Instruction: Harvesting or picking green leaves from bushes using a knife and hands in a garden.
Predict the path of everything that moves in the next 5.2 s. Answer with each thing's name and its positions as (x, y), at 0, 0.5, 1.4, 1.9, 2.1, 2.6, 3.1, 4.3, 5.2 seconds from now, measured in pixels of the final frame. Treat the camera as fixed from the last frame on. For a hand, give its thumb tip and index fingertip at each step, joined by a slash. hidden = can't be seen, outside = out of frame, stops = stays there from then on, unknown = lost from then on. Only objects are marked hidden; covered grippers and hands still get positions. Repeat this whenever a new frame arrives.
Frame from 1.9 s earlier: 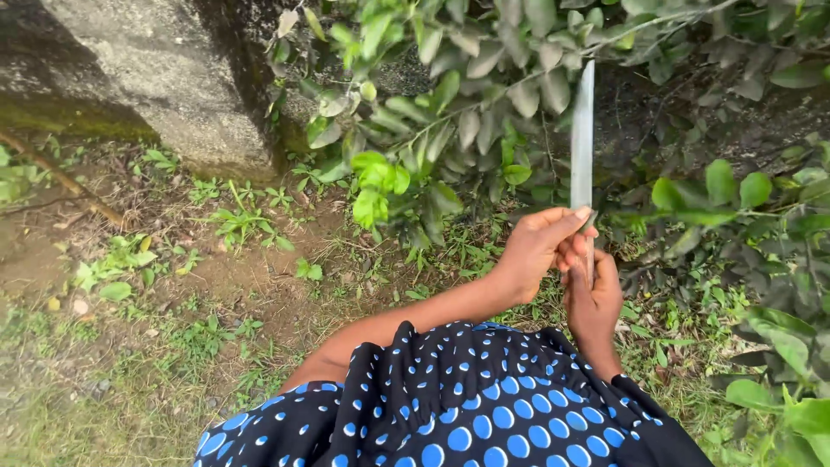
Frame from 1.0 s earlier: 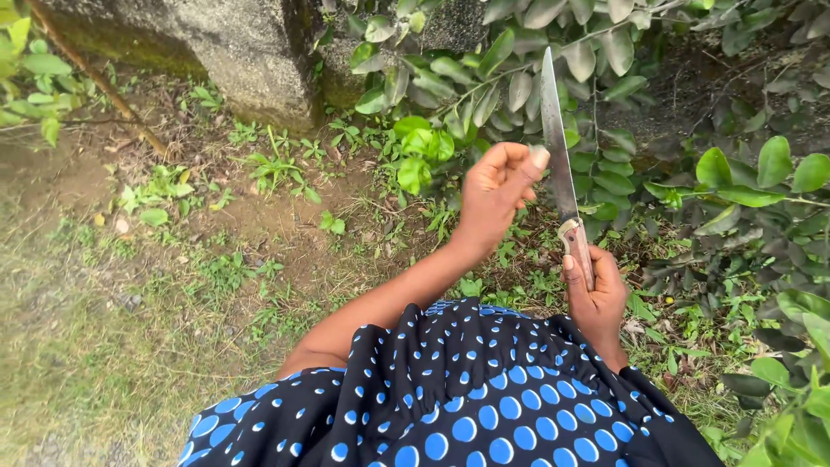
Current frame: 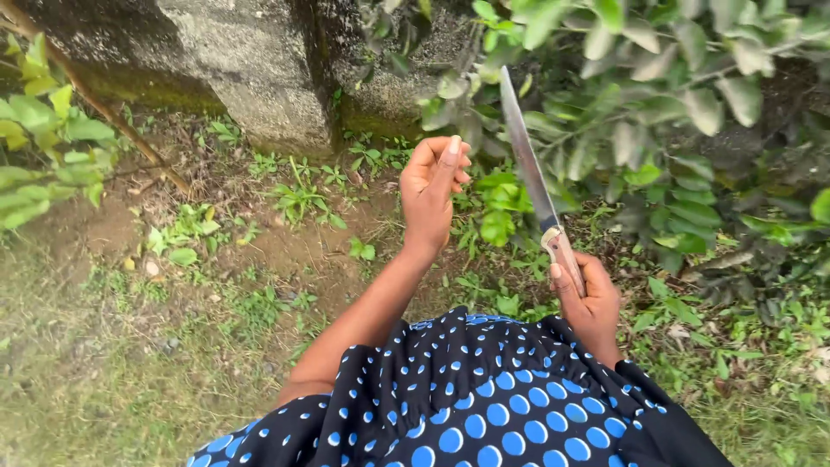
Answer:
long knife with wooden handle: (536, 184) (564, 192) (587, 185) (549, 187) (530, 185) (513, 169) (502, 184) (503, 210) (507, 204)
thin leafy twig: hidden (527, 105) (527, 105) (521, 136) (524, 133) (513, 134) (566, 125) (562, 81) (529, 80)
left hand: (454, 146)/(463, 148) (477, 127)/(477, 128) (527, 133)/(506, 112) (510, 151)/(501, 148) (504, 159)/(496, 157) (490, 157)/(483, 156) (495, 161)/(490, 161) (568, 133)/(567, 122) (525, 98)/(522, 89)
right hand: (557, 269)/(561, 256) (557, 279)/(558, 272) (593, 275)/(592, 268) (564, 270)/(573, 262) (546, 261)/(563, 253) (530, 235)/(548, 227) (519, 240)/(535, 236) (528, 276)/(543, 261) (536, 278)/(551, 262)

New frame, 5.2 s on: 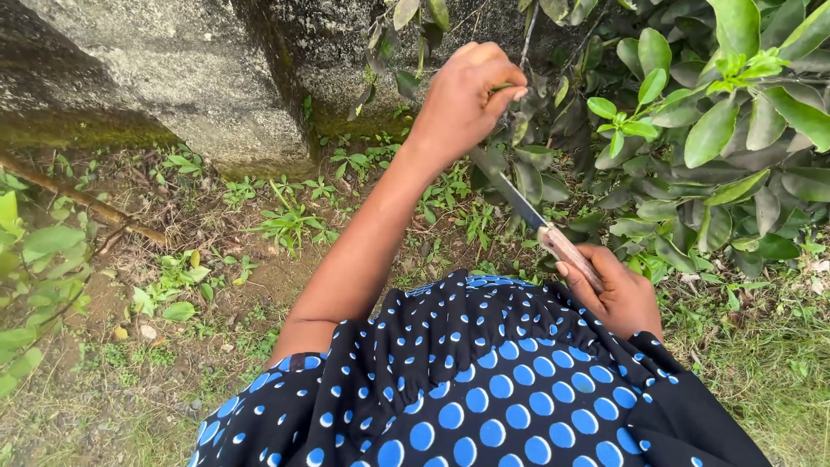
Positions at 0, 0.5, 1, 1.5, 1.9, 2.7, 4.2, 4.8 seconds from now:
long knife with wooden handle: (516, 200) (535, 206) (577, 197) (557, 188) (559, 192) (565, 195) (562, 201) (567, 196)
thin leafy twig: (520, 70) (495, 66) (486, 65) (485, 64) (484, 64) (481, 66) (511, 69) hidden
left hand: (521, 90)/(517, 82) (486, 74)/(483, 66) (474, 69)/(469, 63) (475, 71)/(469, 64) (476, 71)/(469, 64) (471, 75)/(464, 66) (486, 101)/(519, 85) (531, 101)/(529, 96)
right hand: (563, 271)/(574, 250) (584, 278)/(592, 265) (614, 267)/(608, 264) (605, 259)/(593, 257) (598, 261)/(586, 259) (603, 262)/(592, 260) stops

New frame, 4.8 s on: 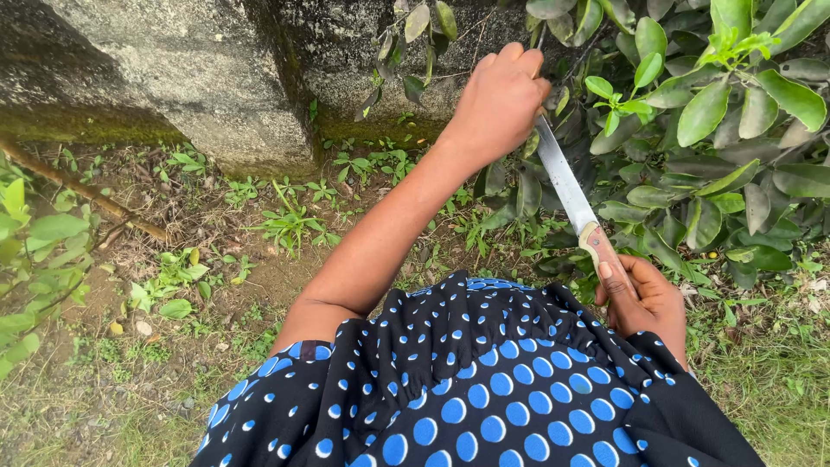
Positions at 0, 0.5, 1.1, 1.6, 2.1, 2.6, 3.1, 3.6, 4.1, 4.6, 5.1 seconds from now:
long knife with wooden handle: (572, 198) (581, 198) (571, 176) (548, 116) (529, 98) (518, 104) (521, 132) (619, 116) (634, 124) (611, 132) (547, 110)
thin leafy twig: hidden hidden (518, 36) (518, 36) (520, 34) (511, 42) (564, 74) (564, 74) (564, 74) (556, 63) (528, 51)
small pale green leaf: hidden hidden (508, 48) (502, 52) (499, 61) (489, 66) (450, 52) hidden hidden hidden hidden
small yellowish-green leaf: hidden hidden hidden hidden hidden hidden (585, 108) (585, 108) (585, 108) (558, 89) (510, 92)
left hand: (539, 105)/(537, 99) (546, 101)/(553, 96) (506, 62)/(498, 62) (499, 67)/(491, 67) (497, 77)/(491, 75) (486, 79)/(480, 78) (452, 68)/(448, 67) (437, 91)/(430, 93) (576, 130)/(569, 86) (556, 97)/(552, 90) (509, 98)/(508, 90)
right hand: (605, 268)/(597, 266) (609, 271)/(601, 266) (602, 253)/(594, 248) (581, 189)/(569, 189) (558, 170)/(551, 176) (544, 180)/(548, 181) (560, 200)/(560, 201) (628, 217)/(619, 216) (641, 226)/(631, 224) (626, 232)/(619, 229) (583, 178)/(592, 176)

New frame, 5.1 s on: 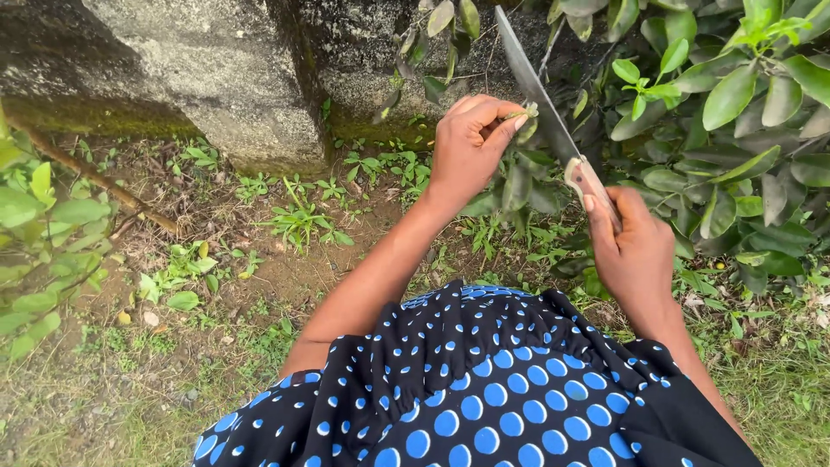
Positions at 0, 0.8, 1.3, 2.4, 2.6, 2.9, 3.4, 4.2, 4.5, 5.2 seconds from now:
long knife with wooden handle: (556, 132) (546, 173) (566, 186) (600, 184) (602, 185) (606, 188) (612, 189) (629, 192) (616, 181) (614, 103)
thin leafy twig: (539, 80) (534, 114) (560, 116) (560, 116) (560, 116) (560, 116) (560, 116) (560, 116) (560, 116) (542, 107)
small yellowish-green leaf: (520, 114) (508, 138) (454, 86) hidden hidden hidden hidden hidden hidden hidden
left hand: (519, 120)/(518, 113) (508, 135)/(510, 129) (451, 90)/(453, 85) (541, 166)/(530, 152) (542, 173)/(534, 150) (545, 173)/(539, 139) (535, 163)/(535, 132) (575, 35)/(559, 15) (554, 20)/(551, 16) (556, 25)/(542, 38)
right hand: (591, 201)/(600, 199) (574, 247)/(583, 241) (590, 265)/(598, 262) (614, 269)/(615, 267) (615, 270)/(617, 271) (619, 274)/(620, 272) (621, 276)/(622, 272) (637, 281)/(637, 279) (641, 265)/(646, 262) (627, 144)/(650, 148)

